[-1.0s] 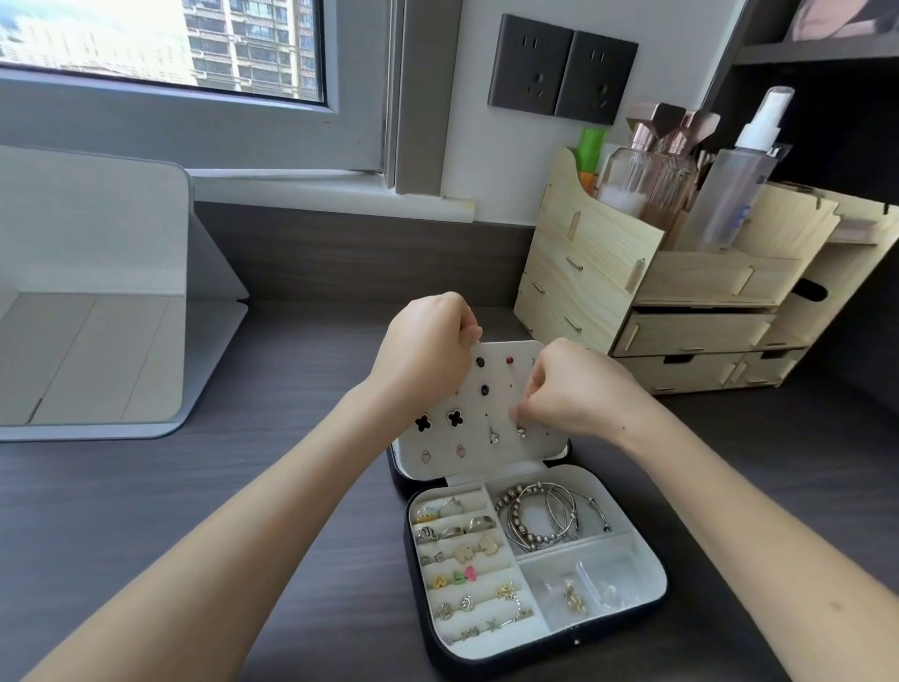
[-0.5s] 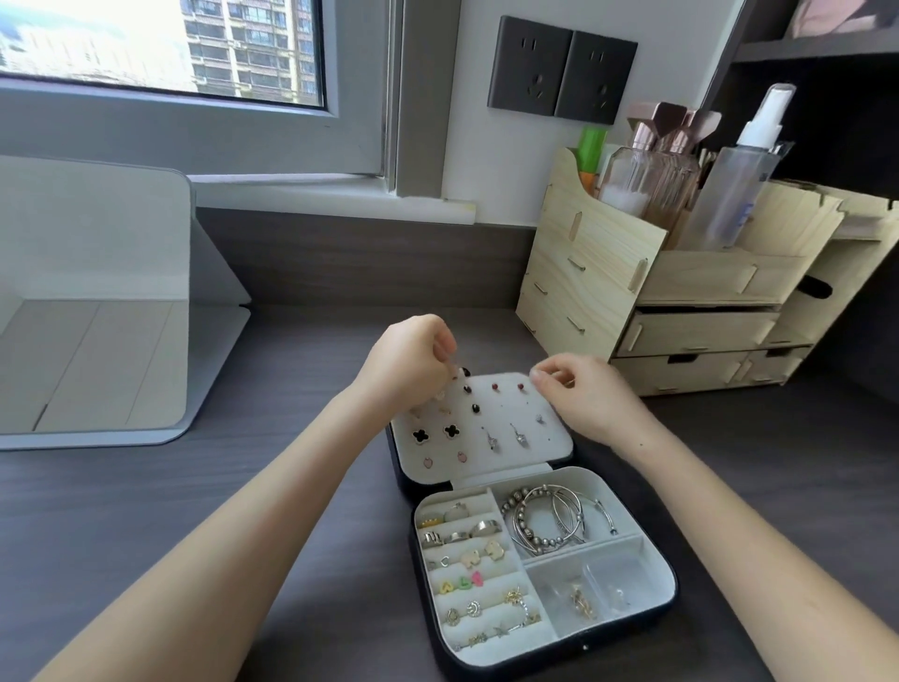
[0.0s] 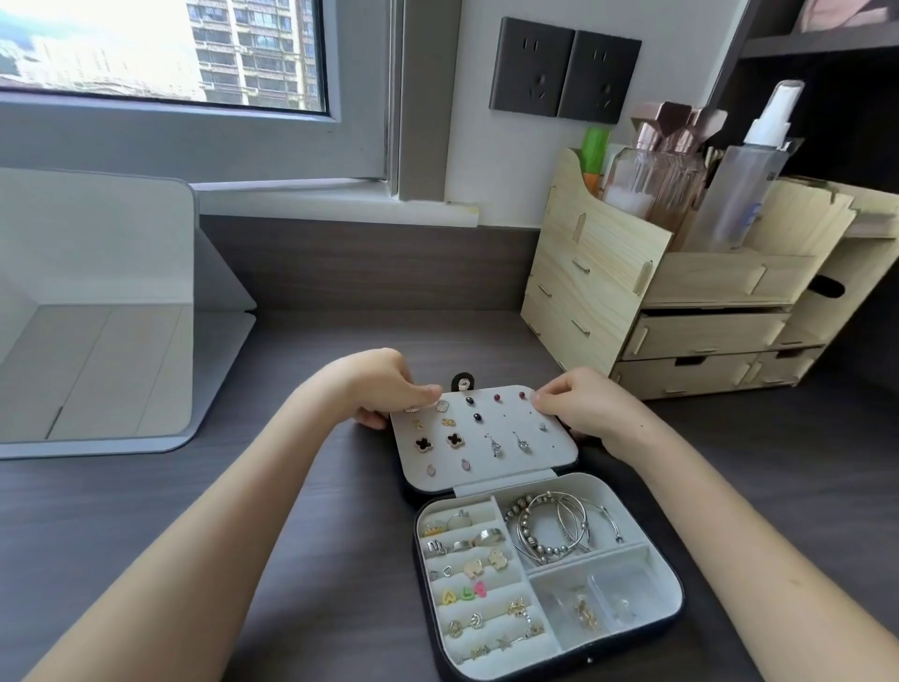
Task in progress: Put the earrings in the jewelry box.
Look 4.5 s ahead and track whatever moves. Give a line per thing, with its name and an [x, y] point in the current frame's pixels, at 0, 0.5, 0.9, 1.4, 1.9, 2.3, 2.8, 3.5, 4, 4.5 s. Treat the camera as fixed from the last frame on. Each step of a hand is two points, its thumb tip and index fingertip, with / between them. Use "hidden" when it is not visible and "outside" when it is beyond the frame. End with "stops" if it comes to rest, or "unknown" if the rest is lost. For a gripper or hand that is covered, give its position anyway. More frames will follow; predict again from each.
black jewelry box: [528, 526] [507, 493] [508, 479] [527, 546] [531, 539] [526, 535] [518, 530] [515, 531] [523, 526] [516, 522]
left hand: [443, 384]/[417, 405] [440, 355]/[435, 361] [466, 341]/[459, 329] [483, 507]/[485, 479] [502, 601]/[493, 570] [493, 619]/[487, 592] [485, 613]/[479, 590] [543, 599]/[502, 583] [540, 598]/[503, 579] [470, 617]/[409, 484]
right hand: [530, 393]/[540, 414] [529, 358]/[519, 328] [504, 315]/[490, 313] [568, 508]/[560, 506] [568, 595]/[558, 594] [566, 612]/[555, 608] [532, 593]/[510, 491] [536, 586]/[528, 514] [557, 611]/[545, 443] [556, 596]/[562, 444]

